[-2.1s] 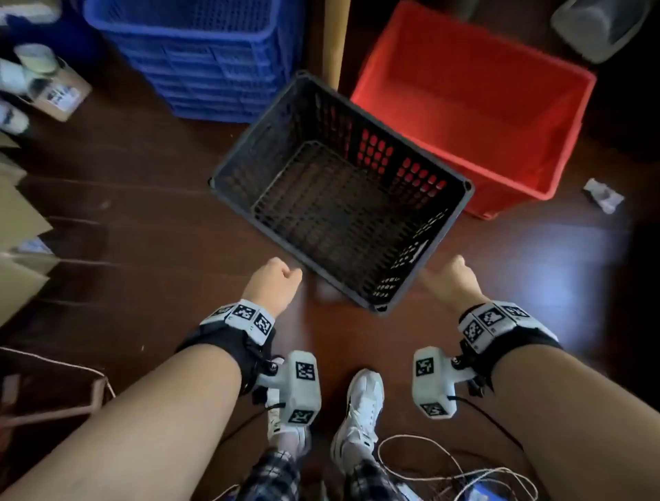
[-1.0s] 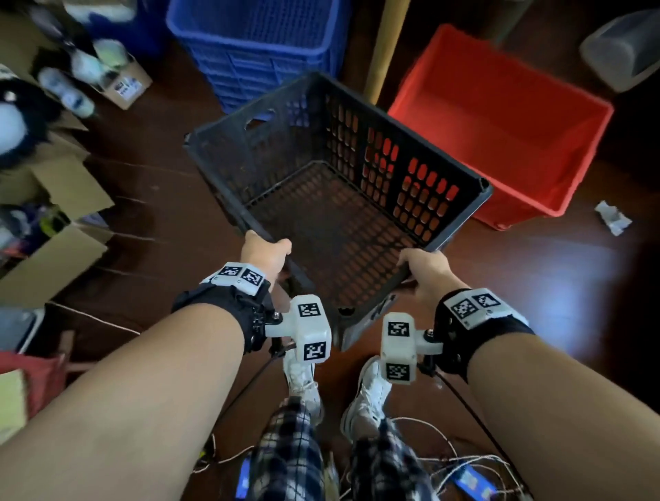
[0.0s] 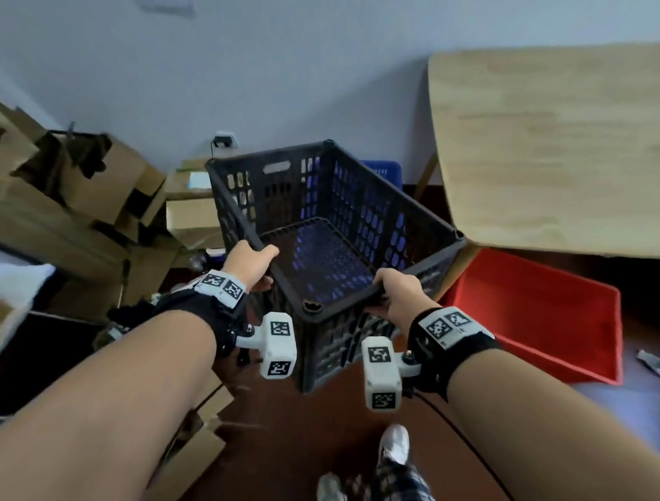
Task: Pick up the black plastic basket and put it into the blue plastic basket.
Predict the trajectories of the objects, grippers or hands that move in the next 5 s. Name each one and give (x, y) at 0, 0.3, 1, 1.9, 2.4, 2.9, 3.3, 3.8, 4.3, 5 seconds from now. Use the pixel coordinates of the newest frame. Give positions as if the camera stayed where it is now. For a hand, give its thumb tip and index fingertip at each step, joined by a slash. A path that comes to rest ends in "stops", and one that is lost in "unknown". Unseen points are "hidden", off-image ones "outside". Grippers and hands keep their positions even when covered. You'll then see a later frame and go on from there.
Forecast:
black plastic basket: (328, 248) (339, 206) (349, 171) (345, 197) (350, 210) (348, 219) (350, 221) (347, 216) stops
left hand: (277, 245)/(269, 255) (286, 183)/(277, 195) (286, 170)/(284, 173) (309, 206)/(305, 204) (316, 226)/(312, 223) (311, 243)/(304, 238) (312, 246)/(307, 232) (307, 238)/(302, 228) (308, 223)/(301, 216) (300, 153)/(297, 152)
right hand: (374, 288)/(381, 280) (357, 227)/(368, 231) (343, 190)/(356, 201) (342, 222)/(363, 233) (345, 239)/(346, 241) (342, 257)/(342, 261) (342, 258)/(343, 262) (339, 248)/(339, 257) (346, 235)/(348, 239) (352, 166)/(357, 167)

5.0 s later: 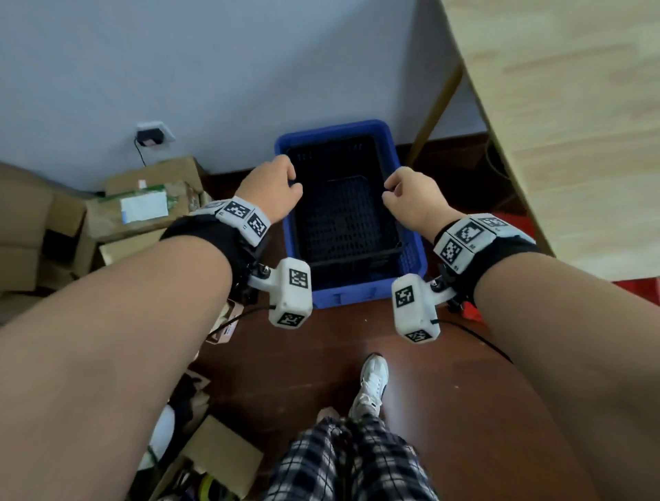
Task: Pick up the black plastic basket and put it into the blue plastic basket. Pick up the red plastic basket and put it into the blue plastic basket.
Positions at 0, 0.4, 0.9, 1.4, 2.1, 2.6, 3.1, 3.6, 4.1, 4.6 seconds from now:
red plastic basket: (516, 229) (516, 229) (516, 229) (516, 229) (516, 229) (573, 296) (655, 351) outside (569, 477) (457, 435)
left hand: (298, 182)/(290, 177) (351, 261)/(343, 254) (502, 344)/(488, 340) (617, 380)/(607, 380) (583, 315)/(574, 311) (566, 317)/(549, 304) (622, 373)/(599, 369) (654, 459)/(612, 454) outside/(495, 500) (395, 458)/(359, 447)
right hand: (386, 189)/(387, 185) (434, 271)/(429, 269) (593, 362)/(578, 355) outside (650, 319)/outside (644, 338)/(639, 333) outside outside outside (580, 457)/(578, 453)

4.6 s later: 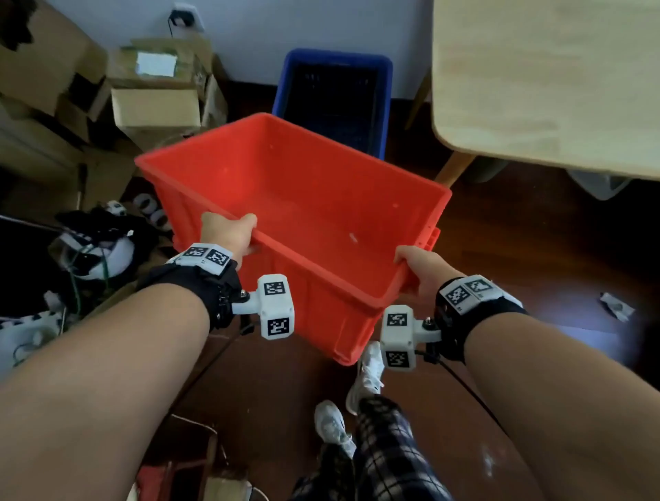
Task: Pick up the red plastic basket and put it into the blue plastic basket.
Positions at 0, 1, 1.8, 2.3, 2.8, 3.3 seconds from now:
red plastic basket: (304, 222) (309, 14) (332, 27) (324, 52) (322, 62) (322, 63)
left hand: (253, 222)/(234, 219) (277, 30)/(262, 23) (273, 56)/(276, 42) (268, 88)/(267, 75) (266, 93)/(265, 81) (266, 93)/(264, 83)
right hand: (392, 266)/(392, 265) (309, 63)/(310, 63) (352, 99)/(351, 103) (345, 117)/(346, 117) (342, 126)/(355, 137) (342, 127)/(355, 138)

